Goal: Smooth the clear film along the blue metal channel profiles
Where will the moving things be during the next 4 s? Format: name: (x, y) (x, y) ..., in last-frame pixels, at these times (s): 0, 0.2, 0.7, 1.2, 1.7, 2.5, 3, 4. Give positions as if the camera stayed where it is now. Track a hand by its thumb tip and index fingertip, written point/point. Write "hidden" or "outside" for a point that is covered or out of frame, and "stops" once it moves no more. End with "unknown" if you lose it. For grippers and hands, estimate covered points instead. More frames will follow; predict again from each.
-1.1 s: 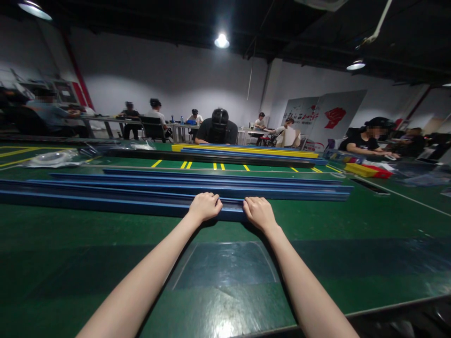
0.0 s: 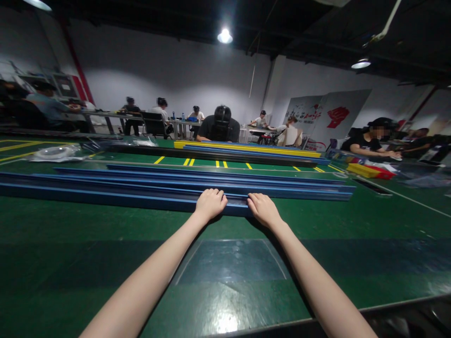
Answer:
clear plastic film strip: (300, 260) (300, 260) (300, 260) (300, 260) (293, 258) (294, 255) (296, 241) (298, 228)
left hand: (224, 196)/(222, 197) (225, 196)/(222, 196) (238, 203)/(237, 206) (238, 257)/(233, 243) (239, 252)/(234, 241) (237, 236)/(236, 236) (237, 216)/(235, 219) (235, 194)/(234, 191)
right hand: (248, 200)/(248, 199) (248, 200)/(247, 199) (249, 200)/(248, 199) (249, 200)/(248, 198) (248, 200)/(248, 199) (247, 199)/(250, 200) (246, 192)/(251, 201) (254, 192)/(254, 196)

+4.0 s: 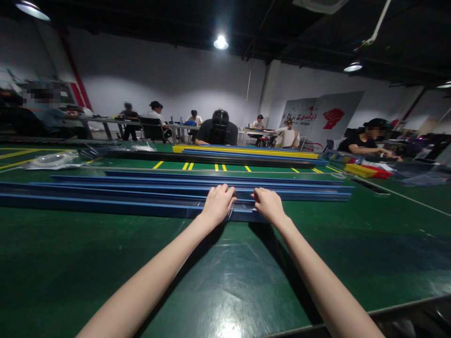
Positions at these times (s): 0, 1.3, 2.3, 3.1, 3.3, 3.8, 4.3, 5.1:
clear plastic film strip: (300, 231) (306, 226) (299, 223) (295, 222) (292, 220) (285, 217) (277, 214) (267, 210)
left hand: (235, 198)/(234, 195) (237, 207)/(235, 200) (236, 203)/(236, 197) (227, 196)/(219, 199) (228, 196)/(221, 200) (233, 201)/(231, 205) (225, 198)/(221, 202) (233, 199)/(227, 205)
right hand: (254, 195)/(254, 199) (264, 196)/(263, 199) (248, 202)/(250, 209) (258, 195)/(260, 205) (253, 198)/(256, 206) (247, 202)/(247, 207) (262, 194)/(264, 205) (260, 196)/(261, 205)

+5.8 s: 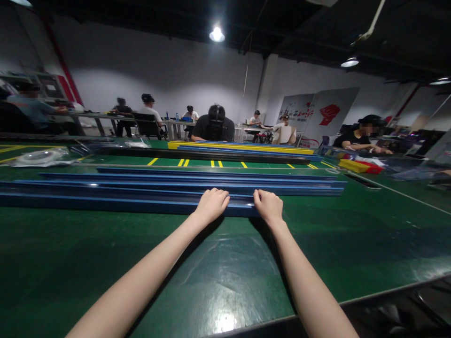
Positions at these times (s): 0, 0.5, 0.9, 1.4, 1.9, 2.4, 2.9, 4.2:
clear plastic film strip: (247, 203) (240, 202) (238, 202) (234, 202) (229, 202) (220, 200) (216, 200) (206, 203)
left hand: (228, 197)/(226, 199) (218, 189)/(212, 195) (222, 192)/(219, 196) (221, 191)/(215, 197) (229, 198)/(226, 199) (210, 187)/(205, 193) (227, 199)/(227, 197) (227, 201)/(225, 199)

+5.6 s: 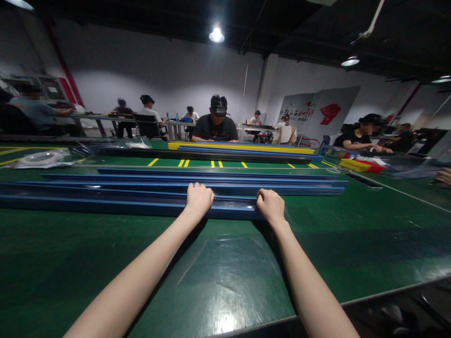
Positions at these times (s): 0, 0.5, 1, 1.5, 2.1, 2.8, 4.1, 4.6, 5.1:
long blue metal channel: (134, 205) (133, 205) (134, 204) (134, 204) (134, 204) (135, 204) (142, 204) stops
clear plastic film strip: (190, 202) (186, 202) (176, 201) (175, 201) (166, 201) stops
left hand: (212, 190)/(206, 196) (232, 199)/(225, 204) (215, 192)/(210, 198) (230, 199)/(226, 203) (221, 192)/(216, 198) (229, 198)/(224, 204) (231, 198)/(222, 203) (232, 199)/(223, 202) (244, 216)/(242, 212)
right hand: (262, 195)/(258, 198) (260, 196)/(257, 199) (259, 196)/(256, 200) (259, 196)/(255, 200) (258, 196)/(256, 200) (257, 197)/(253, 199) (276, 192)/(269, 193) unknown

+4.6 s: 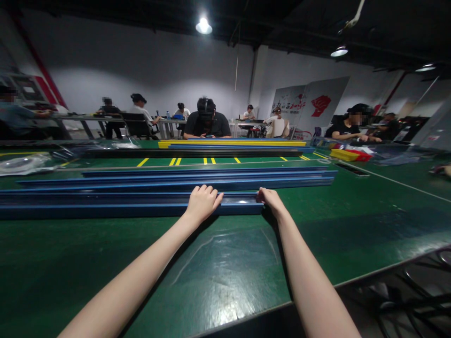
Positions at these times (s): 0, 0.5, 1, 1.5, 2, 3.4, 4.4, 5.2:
left hand: (223, 195)/(215, 199) (236, 211)/(234, 207) (235, 210)/(236, 205) (235, 210)/(236, 202) (235, 210)/(235, 202) (234, 210)/(233, 204) (234, 210)/(232, 208) (234, 210)/(232, 209)

